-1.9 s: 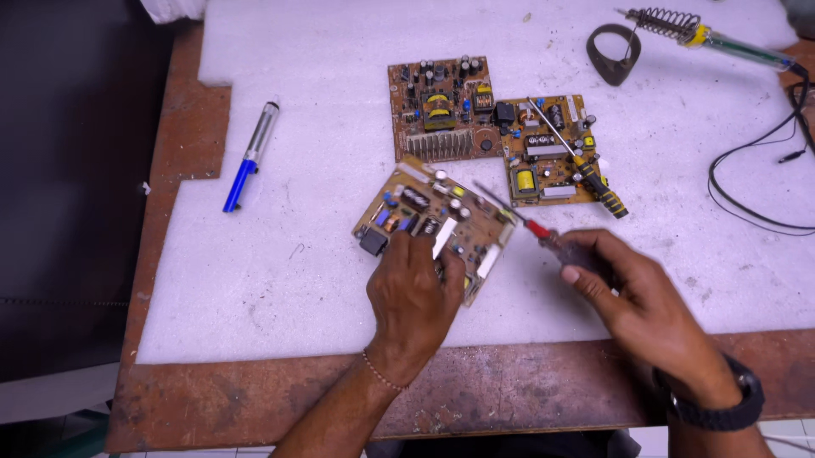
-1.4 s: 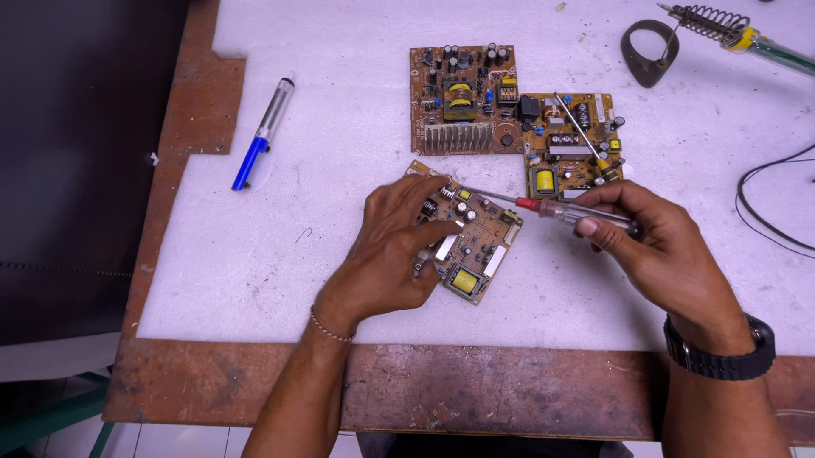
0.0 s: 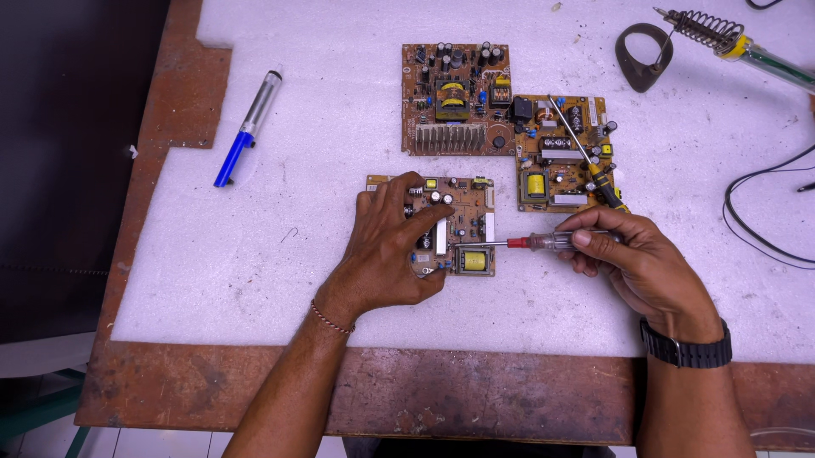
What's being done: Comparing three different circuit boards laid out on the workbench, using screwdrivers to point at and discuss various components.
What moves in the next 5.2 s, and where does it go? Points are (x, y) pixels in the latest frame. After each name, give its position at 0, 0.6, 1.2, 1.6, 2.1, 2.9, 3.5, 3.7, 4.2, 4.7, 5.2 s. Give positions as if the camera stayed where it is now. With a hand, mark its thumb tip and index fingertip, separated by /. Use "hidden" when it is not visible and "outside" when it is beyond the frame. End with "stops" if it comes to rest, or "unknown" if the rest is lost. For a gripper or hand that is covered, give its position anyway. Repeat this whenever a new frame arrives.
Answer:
left hand: (440, 273)/(450, 208) (445, 270)/(444, 193) (447, 271)/(444, 191) (448, 270)/(445, 191) (445, 255)/(445, 190) (446, 258)/(458, 242) (446, 258)/(458, 241) (444, 257)/(458, 241) (446, 258)/(458, 239) stops
right hand: (576, 238)/(561, 233) (576, 248)/(563, 234) (571, 250)/(558, 238) (569, 265)/(555, 239) (563, 251)/(545, 244) (544, 270)/(541, 231) (543, 269)/(549, 228) (550, 261)/(554, 242) (562, 255)/(564, 235) (556, 252)/(562, 236) (556, 247)/(557, 242)

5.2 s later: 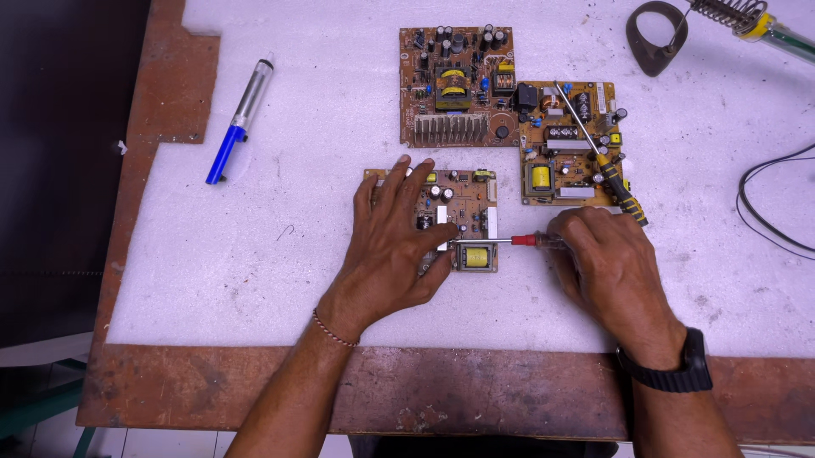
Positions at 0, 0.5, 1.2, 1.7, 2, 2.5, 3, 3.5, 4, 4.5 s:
screwdriver with clear and red handle: (535, 239) (536, 242) (537, 244) (538, 242) (537, 240) (537, 246) (537, 246) (537, 244) (547, 246) (551, 246)
right hand: (560, 243)/(561, 238) (549, 247)/(556, 244) (549, 245)/(555, 246) (558, 239)/(547, 233) (548, 247)/(539, 235) (551, 251)/(545, 242) (551, 246)/(547, 243) (552, 244)/(545, 238) (566, 251)/(557, 241) (567, 251)/(562, 242)

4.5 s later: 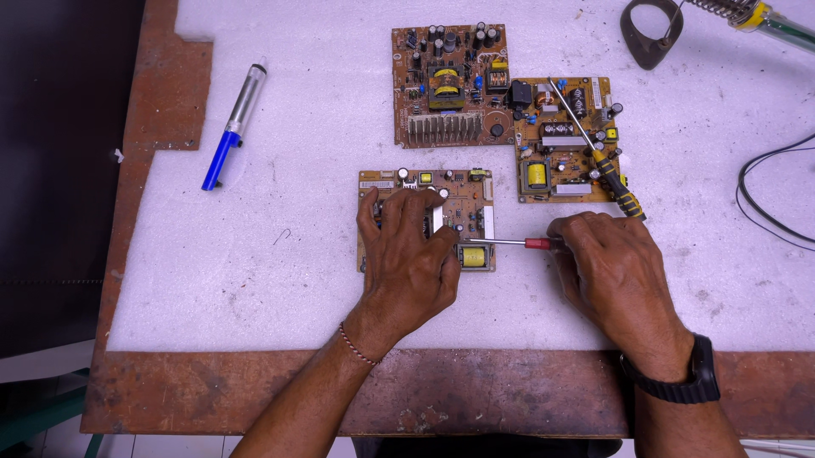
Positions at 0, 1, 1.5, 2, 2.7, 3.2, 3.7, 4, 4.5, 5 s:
right hand: (563, 248)/(558, 239) (556, 248)/(550, 237) (546, 251)/(530, 228) (542, 253)/(531, 230) (541, 254)/(540, 229) (534, 250)/(535, 231) (530, 249)/(533, 232) (530, 247)/(523, 240) (534, 252)/(513, 237) (528, 244)/(519, 244)

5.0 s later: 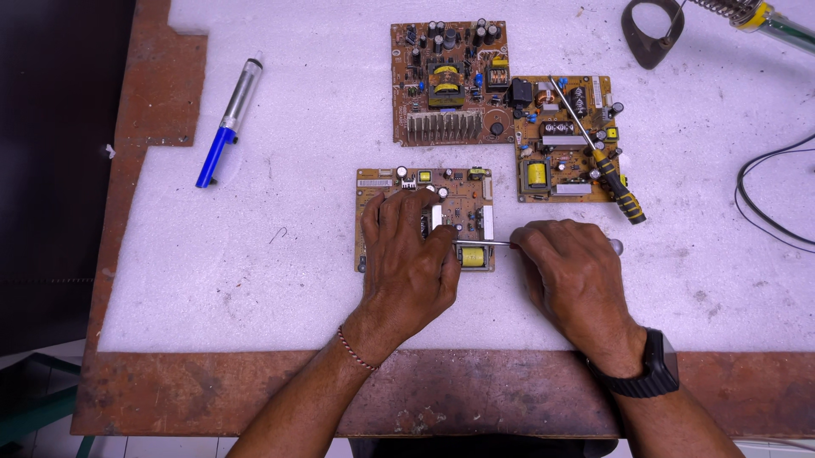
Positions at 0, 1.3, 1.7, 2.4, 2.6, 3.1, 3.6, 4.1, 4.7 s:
screwdriver with clear and red handle: (531, 243) (552, 244) (552, 234) (571, 232) stops
small dark screw: hidden hidden hidden hidden hidden (497, 267) (535, 254) hidden hidden
left hand: (444, 246)/(451, 240) (441, 246)/(448, 244) (452, 237)/(457, 238) (407, 206)/(411, 199) (441, 231)/(454, 225) (489, 268)/(495, 256) (419, 209)/(414, 192) (428, 223)/(344, 171) (404, 209)/(367, 184)
right hand: (527, 244)/(517, 244) (540, 245)/(536, 245) (531, 253)/(517, 232) (558, 266)/(536, 242) (529, 251)/(527, 239) (503, 266)/(493, 264) (544, 255)/(537, 246) (670, 177)/(663, 179) (681, 166)/(676, 167)

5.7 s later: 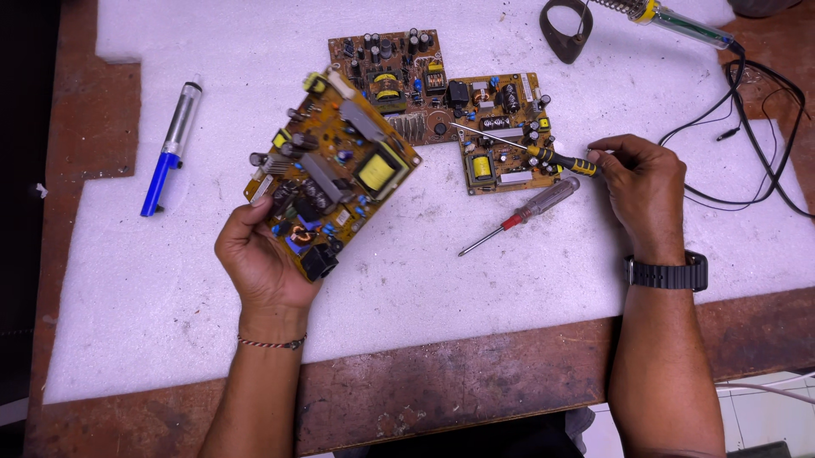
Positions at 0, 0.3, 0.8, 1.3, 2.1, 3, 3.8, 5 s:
yellow-brown circuit board with blue capacitors: (331, 174) (327, 174) (329, 177) (366, 196) (390, 222) (434, 260) (431, 266) (430, 274)
yellow-brown circuit board with black socket: (502, 132) (502, 132) (502, 132) (502, 132) (508, 126) (555, 129) (575, 107) (530, 112)
screwdriver with black and yellow handle: (534, 151) (534, 151) (565, 128) (597, 115) (610, 112) stops
left hand: (268, 203)/(279, 168) (266, 204)/(272, 167) (267, 207)/(275, 165) (317, 213)/(326, 171) (348, 237)/(360, 191) (381, 264)/(401, 212) (389, 269)/(403, 235) (377, 269)/(392, 237)
right hand: (589, 152)/(590, 148) (604, 160)/(594, 144) (592, 156)/(590, 146) (593, 143)/(604, 135) (506, 119)/(540, 120) (571, 150)/(567, 120) (602, 152)/(565, 113) (515, 229)/(530, 142)

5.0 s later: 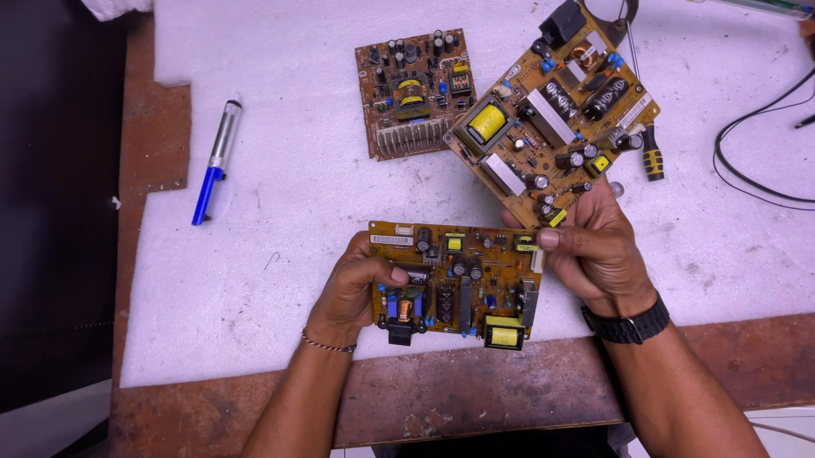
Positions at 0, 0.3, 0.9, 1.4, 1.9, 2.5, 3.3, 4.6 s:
yellow-brown circuit board with blue capacitors: (455, 282) (453, 274) (458, 269) (447, 267) (449, 270) (450, 279) (454, 283) (443, 280)
yellow-brown circuit board with black socket: (555, 117) (561, 116) (577, 104) (576, 103) (596, 102) (597, 109) (632, 100) (606, 112)
left hand: (401, 278)/(417, 246) (404, 269)/(419, 241) (466, 271)/(438, 203) (512, 242)/(476, 236) (486, 244)/(509, 216) (493, 246)/(510, 226) (534, 251)/(521, 230) (518, 246)/(508, 217)
right hand: (540, 239)/(558, 146) (533, 230)/(561, 134) (529, 231)/(579, 122) (557, 228)/(561, 124) (564, 199)/(577, 117) (564, 203)/(594, 117) (587, 196)/(630, 113) (549, 200)/(592, 134)

